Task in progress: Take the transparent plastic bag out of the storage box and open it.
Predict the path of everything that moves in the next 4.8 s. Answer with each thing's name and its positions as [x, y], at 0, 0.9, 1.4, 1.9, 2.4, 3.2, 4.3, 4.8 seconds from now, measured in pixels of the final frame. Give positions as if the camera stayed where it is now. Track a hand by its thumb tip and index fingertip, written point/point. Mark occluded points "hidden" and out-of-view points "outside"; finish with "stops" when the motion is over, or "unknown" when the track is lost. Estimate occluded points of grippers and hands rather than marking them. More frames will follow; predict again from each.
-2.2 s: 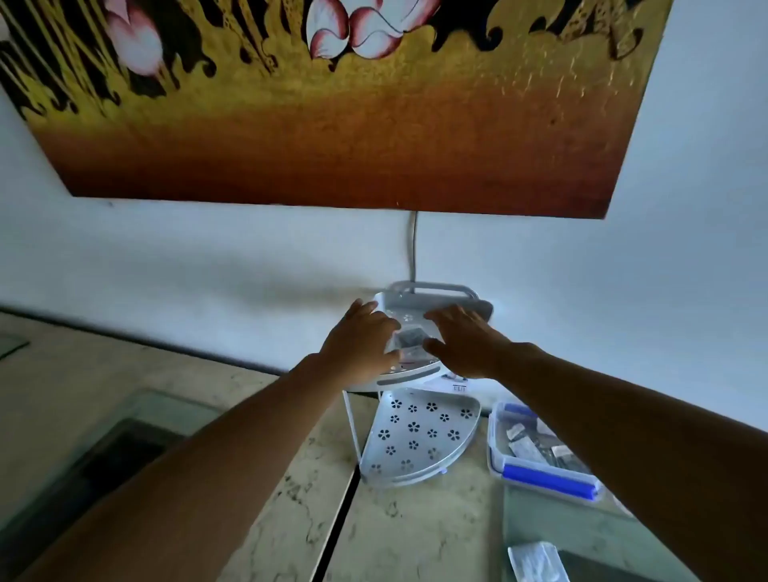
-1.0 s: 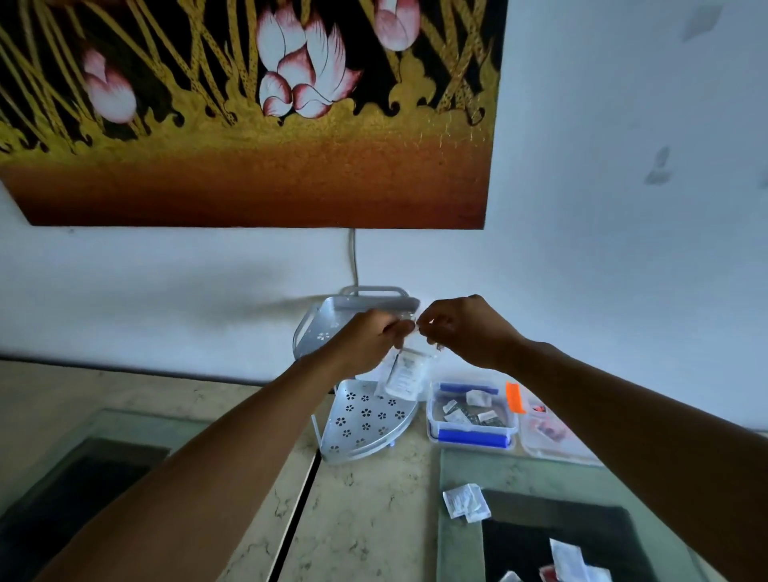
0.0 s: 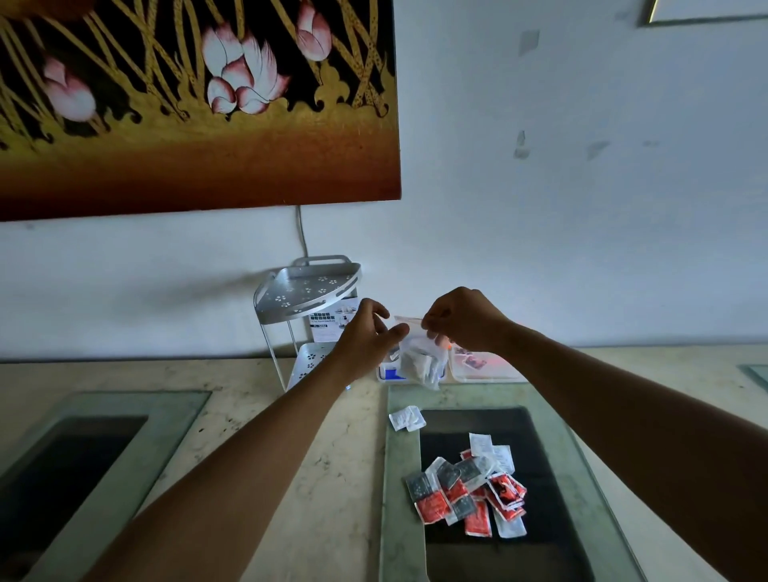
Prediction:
transparent plastic zip bag: [420, 356] [423, 358] [420, 352] [424, 357] [408, 340] [400, 332] [398, 321] [407, 340]
left hand: [406, 326]/[389, 323] [413, 326]/[414, 342] [397, 334]/[397, 353] [414, 340]/[401, 345] [423, 362]/[414, 355] [400, 337]/[402, 344] [399, 339]/[392, 321] [396, 341]/[398, 349]
right hand: [429, 323]/[428, 332] [434, 327]/[434, 336] [441, 323]/[443, 333] [433, 335]/[434, 346] [426, 327]/[422, 336] [410, 344]/[409, 338] [407, 326]/[410, 332] [414, 353]/[413, 351]

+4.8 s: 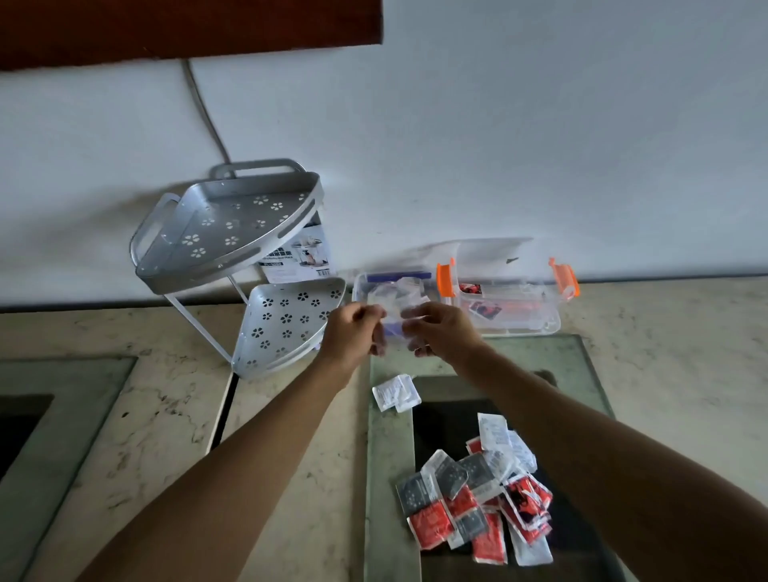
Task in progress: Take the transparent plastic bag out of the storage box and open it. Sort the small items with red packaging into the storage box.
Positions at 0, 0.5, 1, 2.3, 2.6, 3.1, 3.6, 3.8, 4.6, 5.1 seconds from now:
transparent plastic zip bag: [396, 306] [451, 380] [597, 499] outside stops
bunch of red sachets: [494, 516] [494, 516] [494, 516] [494, 516] [494, 516] [494, 516] [514, 510] [518, 508] [523, 521] [504, 534]
left hand: [379, 309]/[382, 319] [452, 368]/[445, 371] [632, 514]/[625, 513] outside [447, 537]/[448, 554] [467, 543]/[472, 553] [500, 512]/[511, 522] [514, 500]/[512, 515] [530, 524]/[525, 532] [510, 570]/[525, 539]
right hand: [406, 327]/[405, 321] [485, 447]/[483, 415] outside outside [549, 558]/[557, 554] [550, 522]/[550, 517] [523, 509]/[542, 501] [525, 501]/[538, 506] [551, 512]/[562, 499] [536, 513]/[531, 493]

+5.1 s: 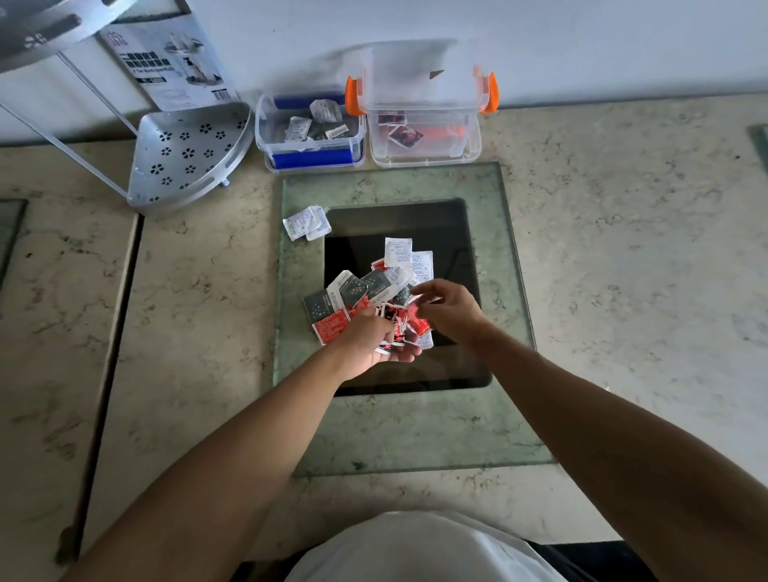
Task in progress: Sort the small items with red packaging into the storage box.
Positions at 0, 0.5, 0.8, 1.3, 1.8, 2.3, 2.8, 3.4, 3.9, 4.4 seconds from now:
bunch of red sachets: [396, 330] [334, 356] [342, 355] [324, 329] [322, 330] [315, 342] [314, 332] [336, 324] [334, 338] [339, 327]
left hand: [387, 347]/[408, 328] [350, 345]/[352, 331] [353, 353]/[353, 339] [333, 333]/[326, 311] [330, 339]/[323, 334] [329, 334]/[340, 317] [332, 329]/[332, 312] [337, 302]/[340, 304] [344, 312]/[346, 311] [354, 308]/[361, 297]
right hand: [419, 309]/[420, 296] [405, 318]/[419, 320] [371, 338]/[374, 347] [377, 347]/[392, 314] [402, 316]/[413, 309] [331, 329]/[344, 323] [359, 310]/[371, 313] [357, 325]/[363, 325] [352, 326]/[354, 322] [382, 293]/[377, 277]

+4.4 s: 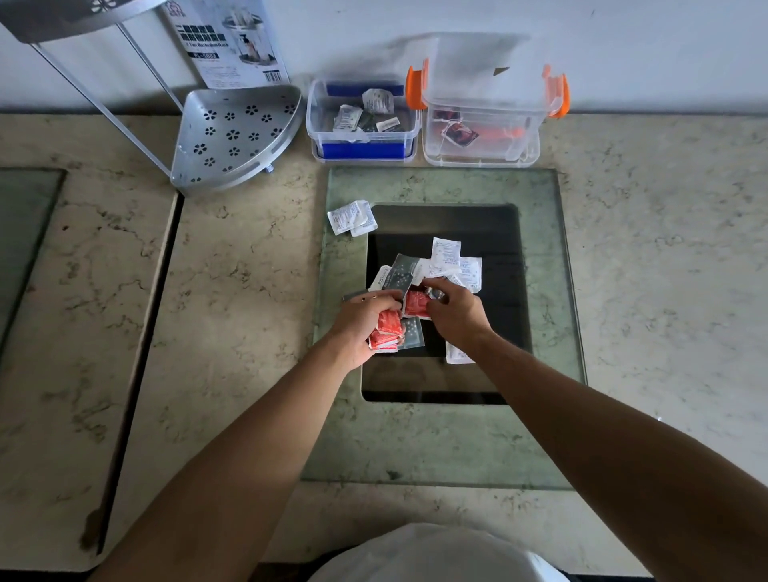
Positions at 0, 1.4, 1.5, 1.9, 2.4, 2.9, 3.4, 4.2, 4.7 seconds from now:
bunch of red sachets: [386, 331] [394, 317] [387, 315] [377, 314] [378, 315] [388, 320] [402, 307] [480, 65] [460, 119]
left hand: [400, 312]/[408, 301] [411, 305]/[405, 291] [400, 307]/[402, 288] [394, 297]/[389, 285] [396, 301]/[390, 287] [402, 281]/[401, 297] [410, 287]/[421, 285] [492, 32]/[477, 47] [479, 62]/[463, 71]
right hand: [430, 298]/[424, 280] [413, 301]/[408, 291] [424, 291]/[414, 282] [431, 283]/[435, 254] [444, 280]/[446, 285] [406, 313]/[406, 314] [410, 292]/[399, 306] [494, 38]/[488, 53] [491, 84]/[487, 94]

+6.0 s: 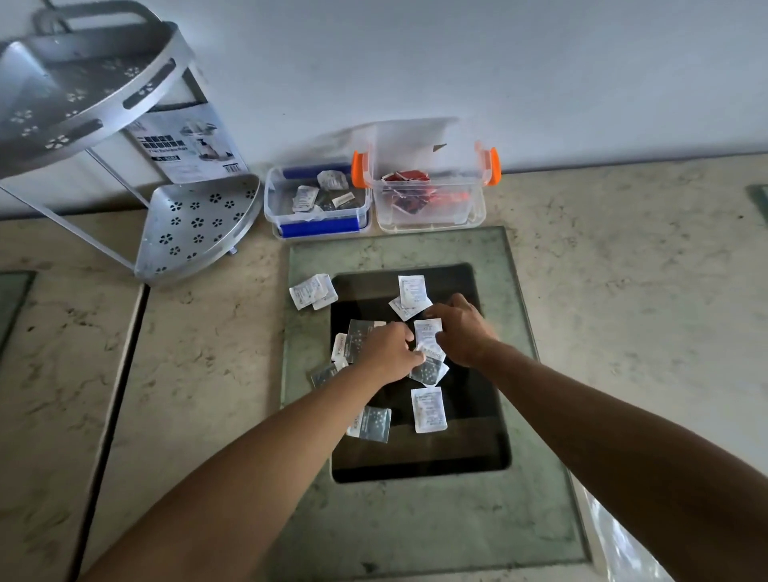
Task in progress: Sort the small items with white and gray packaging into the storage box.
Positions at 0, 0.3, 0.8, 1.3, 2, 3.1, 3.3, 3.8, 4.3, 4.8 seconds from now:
bunch of white and gray sachets: [428, 336] [431, 333] [437, 306] [415, 296] [423, 360] [427, 404] [424, 402] [375, 398] [361, 424] [356, 373]
small bunch of gray sachets: [425, 368] [430, 368] [381, 328] hidden hidden hidden hidden [347, 324] [306, 365] [295, 372]
left hand: [425, 356]/[411, 342] [428, 366]/[418, 348] [377, 340]/[381, 335] [368, 333]/[374, 321] [359, 335]/[364, 325] [357, 335]/[367, 335] [356, 336]/[364, 340] [334, 314]/[329, 312] [298, 368]/[289, 363] [282, 378]/[295, 359]
right hand: [446, 337]/[425, 316] [430, 345]/[433, 321] [439, 308]/[439, 289] [415, 306]/[423, 283] [423, 376]/[423, 345] [431, 425]/[429, 378] [429, 418]/[426, 383] [380, 416]/[370, 375] [366, 432]/[361, 402] [360, 382]/[355, 349]

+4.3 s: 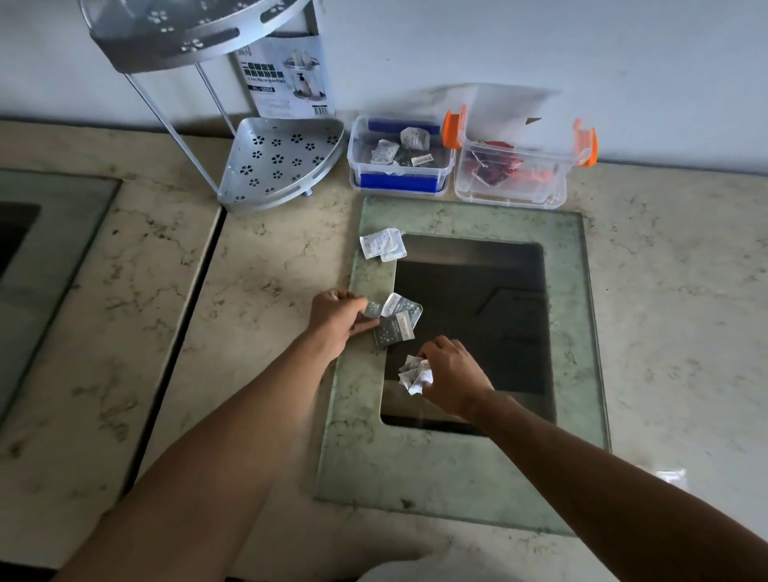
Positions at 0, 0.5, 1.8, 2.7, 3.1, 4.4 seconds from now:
bunch of white and gray sachets: [415, 374] [418, 326] [436, 322] [393, 290] [365, 266] [387, 276]
small bunch of gray sachets: [371, 311] [358, 315] [396, 330] [376, 301] [354, 286] [367, 298]
left hand: [366, 310]/[360, 303] [349, 317]/[364, 302] [390, 336]/[384, 316] [386, 271]/[401, 270] [368, 262]/[379, 243] [376, 284]/[381, 274]
right hand: [420, 383]/[418, 354] [423, 335]/[420, 304] [431, 336]/[433, 318] [398, 278]/[389, 287] [383, 247]/[381, 257] [409, 271]/[402, 268]

